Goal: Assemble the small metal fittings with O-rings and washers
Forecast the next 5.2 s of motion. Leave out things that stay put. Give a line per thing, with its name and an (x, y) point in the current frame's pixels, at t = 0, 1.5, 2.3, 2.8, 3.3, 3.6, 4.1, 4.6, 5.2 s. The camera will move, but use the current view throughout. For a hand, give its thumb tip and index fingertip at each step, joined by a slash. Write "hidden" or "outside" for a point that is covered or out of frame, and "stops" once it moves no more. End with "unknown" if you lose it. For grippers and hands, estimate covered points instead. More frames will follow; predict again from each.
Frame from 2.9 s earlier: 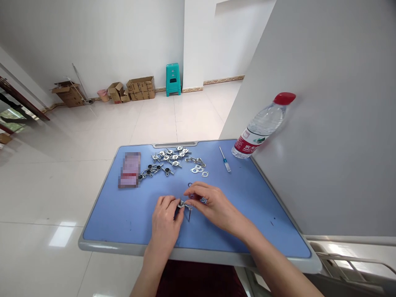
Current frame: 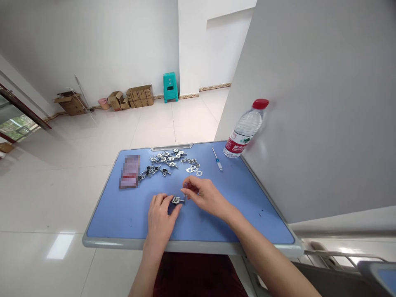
small screwdriver with clear purplish handle: (185, 192) (189, 184) (190, 185) (191, 185) (204, 182) (208, 183) (203, 189) (201, 191) (199, 192)
left hand: (176, 204)/(175, 198) (177, 201)/(184, 197) stops
right hand: (183, 188)/(185, 190) (190, 180)/(189, 182) (190, 184)/(189, 185) (192, 184)/(189, 184) (202, 177)/(197, 175) (209, 184)/(204, 187) (203, 189)/(200, 194) (207, 191)/(204, 197) (194, 191)/(188, 195)

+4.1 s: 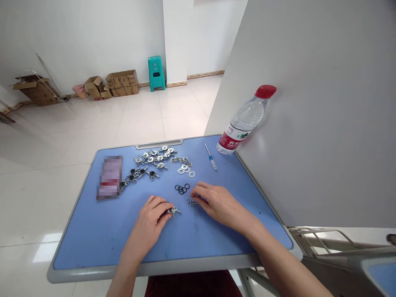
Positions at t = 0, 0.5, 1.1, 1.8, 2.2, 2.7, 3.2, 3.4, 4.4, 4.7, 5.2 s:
small screwdriver with clear purplish handle: (197, 196) (195, 198) (192, 201) (182, 209) (184, 199) (184, 202) (180, 204) (181, 207) (174, 207) stops
right hand: (196, 195)/(194, 201) (200, 196)/(198, 203) (186, 200)/(179, 205) (180, 206)/(176, 214) (179, 199)/(176, 204) (180, 197)/(181, 203) (177, 201)/(178, 208) (176, 203)/(171, 199) (178, 207)/(168, 204) (178, 206)/(167, 201) (179, 206)/(166, 198)

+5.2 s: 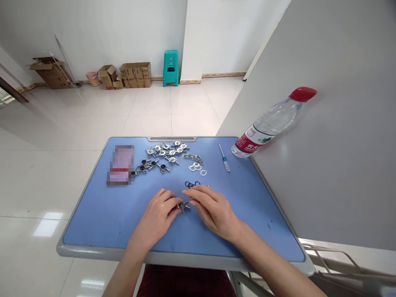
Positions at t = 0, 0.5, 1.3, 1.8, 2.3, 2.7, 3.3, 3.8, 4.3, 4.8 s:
small metal fitting: (182, 206) (183, 206) (183, 206) (180, 204) (179, 199) (180, 200) (182, 203) (182, 203) (181, 202) (180, 202)
small screwdriver with clear purplish handle: (189, 200) (189, 199) (188, 200) (197, 194) (195, 185) (205, 186) (202, 196) (198, 202) (197, 203) (194, 206)
left hand: (181, 206)/(186, 205) (181, 207)/(187, 205) (181, 207)/(187, 204) (177, 206)/(182, 204) (172, 205)/(179, 198) (180, 203)/(187, 187) (180, 203)/(185, 199) (180, 204)/(186, 201) (177, 203)/(180, 197) (178, 202)/(179, 202)
right hand: (193, 200)/(182, 190) (193, 201)/(179, 190) (193, 201)/(181, 194) (196, 194)/(190, 192) (203, 181)/(197, 179) (212, 182)/(205, 179) (207, 193)/(199, 193) (204, 200)/(193, 197) (201, 202)/(190, 201) (200, 207)/(183, 203)

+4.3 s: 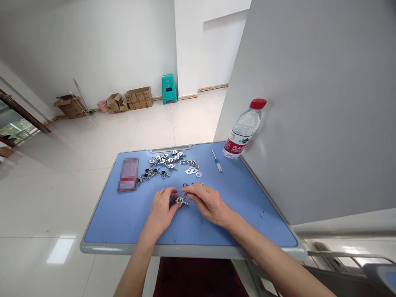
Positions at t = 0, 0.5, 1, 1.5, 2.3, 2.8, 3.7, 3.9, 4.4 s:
right hand: (190, 194)/(181, 194) (189, 198)/(176, 195) (178, 186)/(178, 192) (180, 187)/(172, 183) (181, 186)/(169, 180) (179, 186)/(179, 193) (183, 186)/(176, 183) stops

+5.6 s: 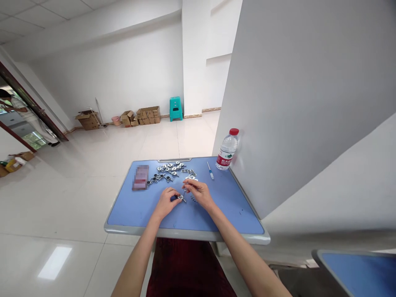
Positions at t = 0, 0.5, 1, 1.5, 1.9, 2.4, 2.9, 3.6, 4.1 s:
right hand: (186, 185)/(183, 185) (186, 184)/(184, 184) (184, 182)/(181, 180) (180, 185)/(175, 184) (176, 187)/(174, 188) (179, 184)/(172, 181) (178, 185)/(171, 180) (180, 184)/(172, 180) (178, 185)/(175, 184)

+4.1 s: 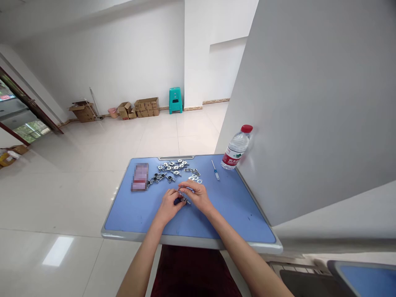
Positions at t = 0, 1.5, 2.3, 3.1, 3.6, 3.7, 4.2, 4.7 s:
right hand: (181, 188)/(178, 187) (182, 188)/(175, 187) (182, 189)/(175, 185) (190, 186)/(186, 183) (189, 187)/(185, 188) stops

